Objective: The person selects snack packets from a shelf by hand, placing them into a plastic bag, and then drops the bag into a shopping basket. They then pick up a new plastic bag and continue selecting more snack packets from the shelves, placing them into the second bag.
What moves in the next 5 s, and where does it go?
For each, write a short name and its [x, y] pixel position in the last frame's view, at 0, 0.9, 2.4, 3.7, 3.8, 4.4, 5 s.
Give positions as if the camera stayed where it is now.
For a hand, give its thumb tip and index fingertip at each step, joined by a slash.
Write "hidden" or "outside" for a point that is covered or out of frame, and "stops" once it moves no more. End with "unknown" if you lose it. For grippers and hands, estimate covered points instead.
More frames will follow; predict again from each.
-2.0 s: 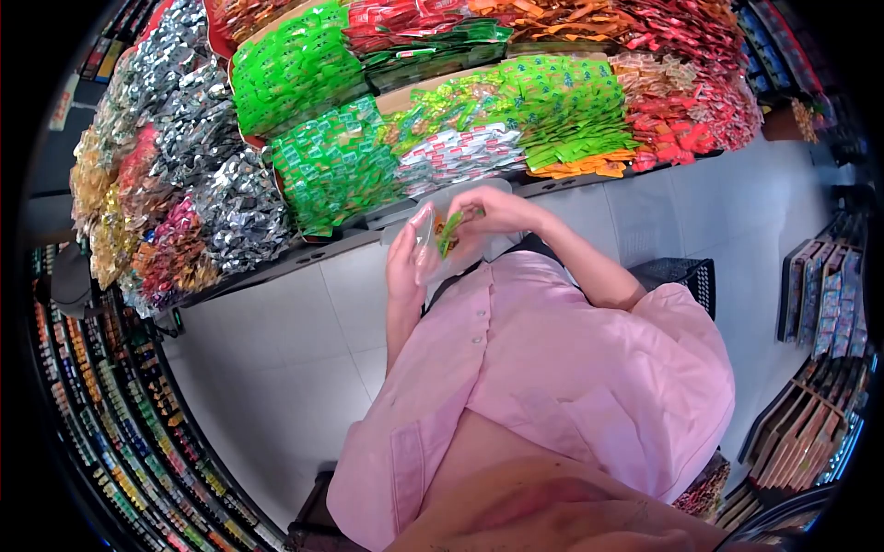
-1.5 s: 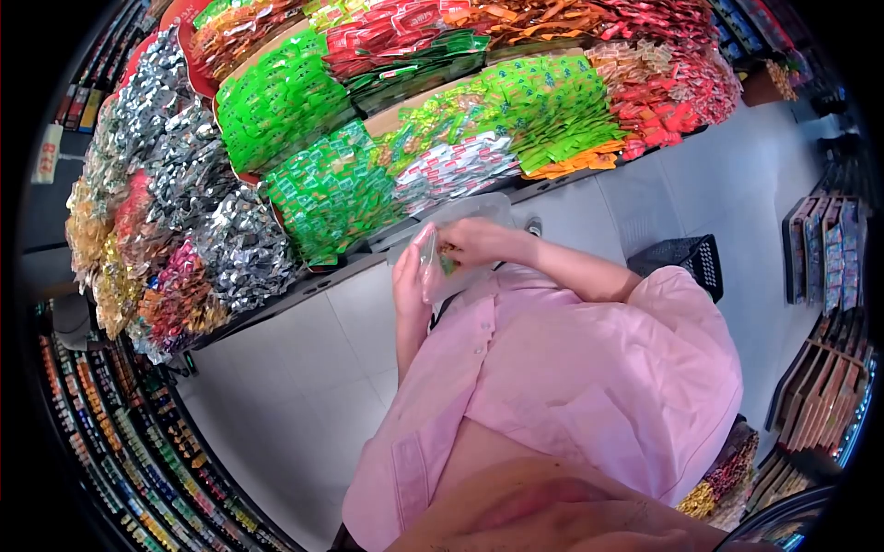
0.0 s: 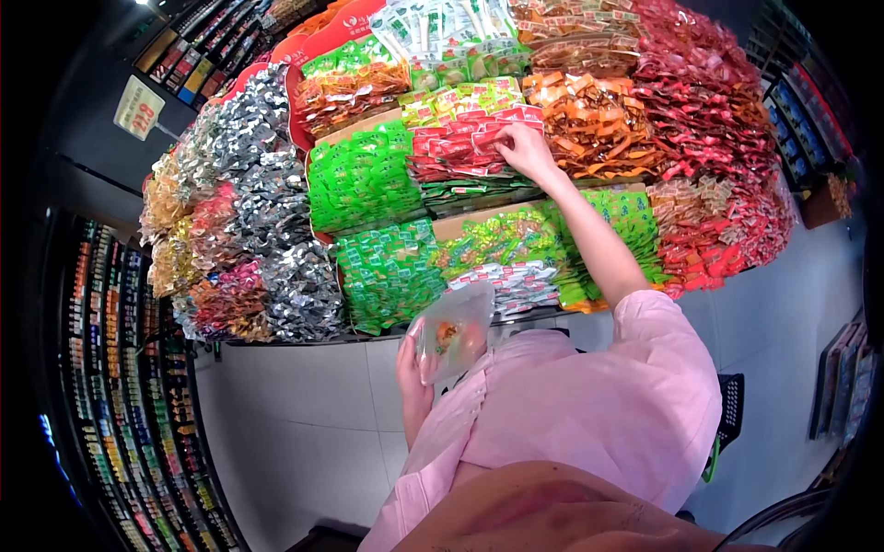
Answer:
clear plastic bag: [450, 333] [462, 323] [435, 355] [451, 345] [451, 342] [451, 337] [458, 330]
red and white snack packet: [489, 139] [496, 163] [441, 351] [454, 341] [455, 339] [457, 334] [463, 324]
long green and white snack packet: hidden hidden hidden hidden hidden [468, 41] [486, 21]
left hand: [405, 337]/[423, 321] [410, 324]/[427, 309] [401, 345]/[419, 332] [402, 353]/[417, 337] [402, 353]/[418, 338] [406, 358]/[419, 342] [416, 345]/[429, 329]
right hand: [500, 146]/[502, 137] [500, 158]/[491, 153] [449, 354]/[443, 353] [483, 93]/[483, 87] [483, 80]/[483, 74] [464, 38]/[474, 32] [512, 2]/[506, 10]

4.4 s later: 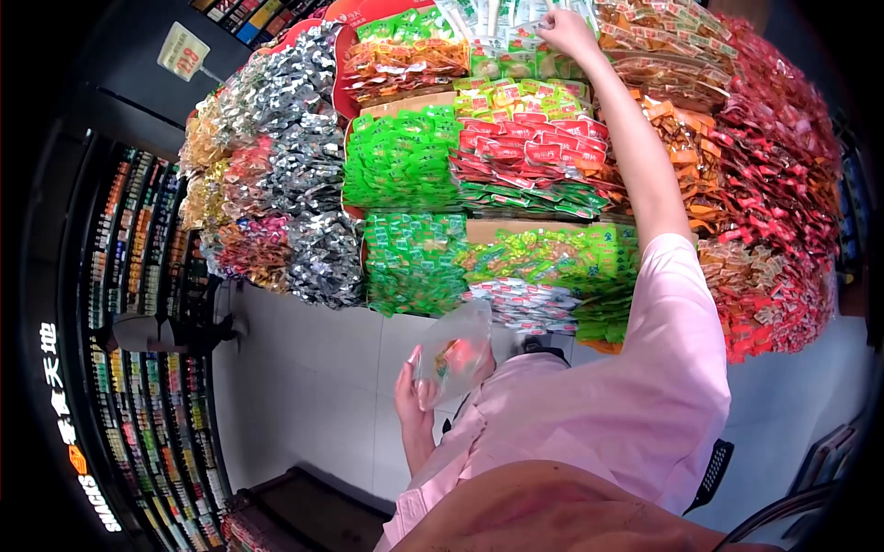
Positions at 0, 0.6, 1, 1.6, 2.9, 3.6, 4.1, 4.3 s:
clear plastic bag: [453, 353] [462, 348] [465, 342] [474, 349] [399, 369] [386, 370] stops
red and white snack packet: [460, 352] [468, 344] [472, 339] [481, 342] [397, 365] [383, 369] hidden hidden
long green and white snack packet: [541, 33] [563, 17] [544, 210] [512, 258] [410, 314] [382, 360] [392, 376] [400, 375]
left hand: [402, 365]/[421, 349] [415, 354]/[433, 340] [419, 350]/[438, 337] [427, 354]/[446, 342] [367, 355]/[386, 344] [357, 357]/[374, 345] [355, 364]/[374, 352] [353, 366]/[372, 354]
right hand: [538, 28]/[550, 24] [598, 2]/[590, 9] [542, 196]/[534, 203] [517, 255]/[498, 252] [407, 324]/[406, 314] [389, 368]/[382, 362] [393, 382]/[384, 378] [404, 377]/[397, 376]

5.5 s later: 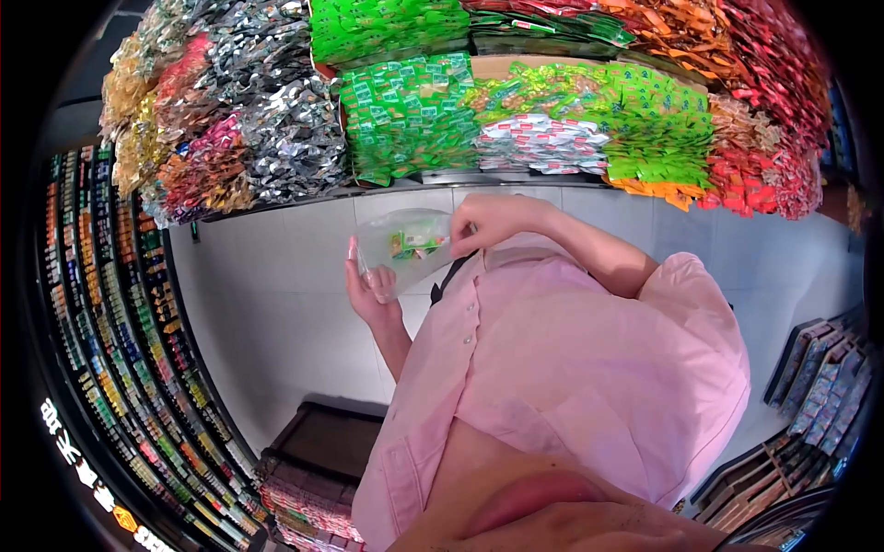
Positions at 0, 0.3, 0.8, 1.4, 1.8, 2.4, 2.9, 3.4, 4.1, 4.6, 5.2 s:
clear plastic bag: [407, 248] [412, 249] [401, 244] [418, 241] [426, 242] [439, 232] [430, 233] [394, 252] [373, 256] [371, 251] [367, 230]
long green and white snack packet: [416, 241] [408, 245] [398, 249] [414, 239] [424, 237] [431, 230] hidden hidden hidden hidden hidden
white seaweed snack packet: hidden hidden [509, 141] [478, 162] [465, 168] [450, 227] [426, 232] [390, 253] [368, 256] [363, 258] [366, 234]
left hand: [346, 264]/[356, 237] [354, 267]/[367, 242] [351, 265]/[365, 240] [368, 253]/[383, 230] [376, 247]/[393, 227] [391, 228]/[412, 209] [387, 220]/[408, 203] [355, 249]/[377, 235] [330, 263]/[349, 247] [323, 263]/[341, 244] [314, 247]/[332, 224]
right hand: [459, 255]/[465, 249] [448, 204]/[453, 200] [506, 140]/[506, 136] [485, 155]/[472, 147] [468, 162]/[456, 155] [455, 231]/[452, 229] [434, 228]/[428, 219] [431, 231]/[430, 225] [434, 204]/[433, 198] [439, 87]/[439, 73] [439, 81]/[443, 77]

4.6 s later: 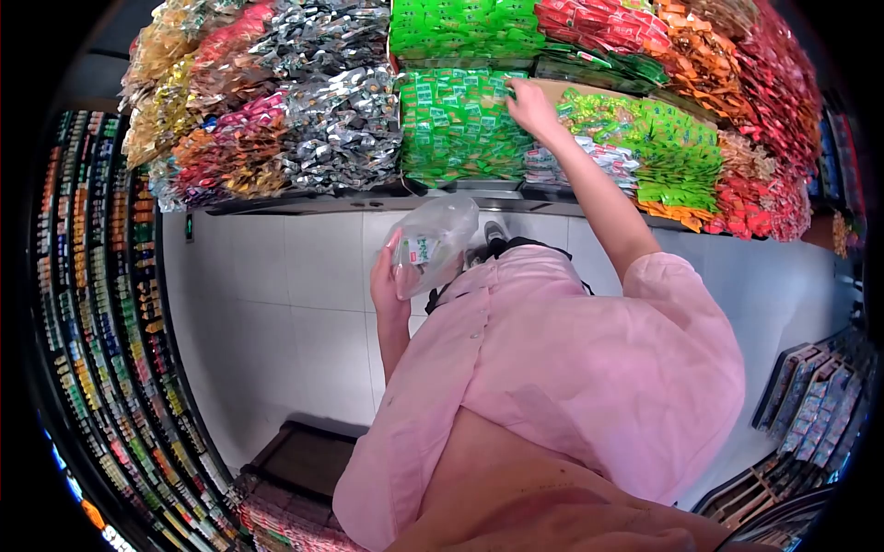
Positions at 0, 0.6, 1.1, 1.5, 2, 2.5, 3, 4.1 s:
clear plastic bag: [434, 243] [439, 218] [444, 204] [435, 207] [416, 224] [399, 236] [404, 227] [389, 205]
white seaweed snack packet: [424, 250] [438, 222] [438, 210] [427, 205] [409, 223] hidden hidden hidden
green snack packet with clear window: [503, 91] [497, 93] [501, 95] [475, 132] [429, 167] [408, 210] [408, 223] [382, 211]
left hand: [381, 249]/[400, 233] [382, 227]/[401, 208] [386, 212]/[414, 198] [385, 195]/[408, 184] [372, 202]/[398, 190] [365, 212]/[390, 199] [362, 208]/[389, 195] [335, 219]/[351, 199]
right hand: [509, 98]/[509, 86] [502, 95]/[505, 92] [515, 81]/[511, 81] [476, 125]/[477, 124] [428, 159]/[425, 149] [409, 216]/[409, 201] [413, 224]/[406, 210] outside

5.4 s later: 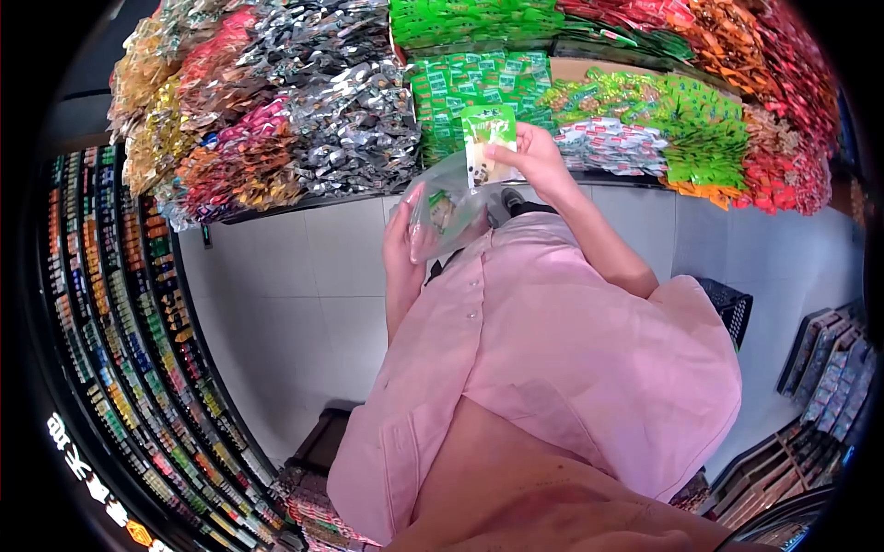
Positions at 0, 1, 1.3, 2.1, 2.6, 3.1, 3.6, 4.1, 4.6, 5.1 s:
clear plastic bag: [453, 208] [462, 210] [460, 204] [451, 191] [439, 193] [439, 196] [447, 202] [458, 202] [465, 207] [463, 215]
bright green panda snack packet: [489, 144] [475, 182] [469, 194] [458, 191] [447, 190] [449, 195] [453, 202] [461, 198] [468, 206] [463, 215]
orange lotus root snack packet: hidden hidden hidden hidden outside outside hidden [504, 151] [499, 149] [497, 165]
left hand: [401, 202]/[422, 187] [417, 197]/[442, 183] [416, 189]/[438, 175] [394, 200]/[416, 183] [381, 211]/[401, 188] [382, 221]/[401, 196] [393, 225]/[414, 203] [408, 207]/[431, 188] [412, 198]/[439, 182] [416, 197]/[445, 185]
right hand: [487, 150]/[480, 136] [471, 202]/[468, 187] [480, 204]/[476, 191] [490, 36]/[486, 32] outside outside unknown

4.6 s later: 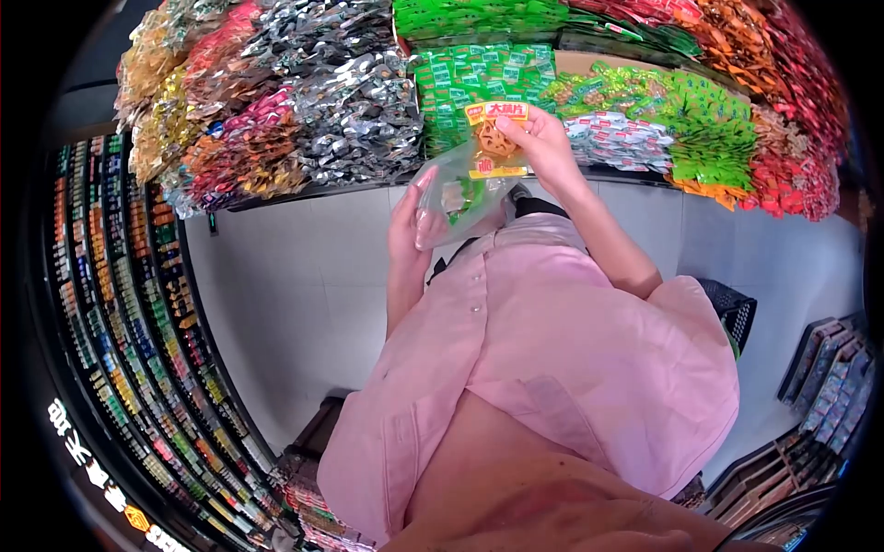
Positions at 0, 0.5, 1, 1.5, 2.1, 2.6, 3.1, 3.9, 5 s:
clear plastic bag: [463, 197] [461, 205] [451, 209] [444, 205] [452, 201] [459, 223] [509, 230] [675, 336] [782, 334]
bright green panda snack packet: [466, 196] [461, 205] hidden hidden [447, 197] [461, 214] hidden hidden hidden
orange lotus root snack packet: [497, 139] [495, 155] [462, 192] [445, 210] [447, 217] [457, 238] [508, 239] hidden hidden
left hand: [410, 187]/[438, 172] [413, 187]/[443, 175] [409, 186]/[438, 174] [399, 182]/[428, 170] [404, 188]/[431, 176] [436, 200]/[459, 191] [497, 206]/[520, 203] [682, 327]/[686, 313] [775, 340]/[776, 345]
right hand: [500, 120]/[490, 114] [510, 134]/[495, 128] [477, 172]/[469, 169] [447, 203]/[441, 194] [497, 190]/[516, 193] [479, 207]/[505, 218] [532, 222]/[548, 233] [700, 331]/[691, 328] [781, 333]/[781, 319]

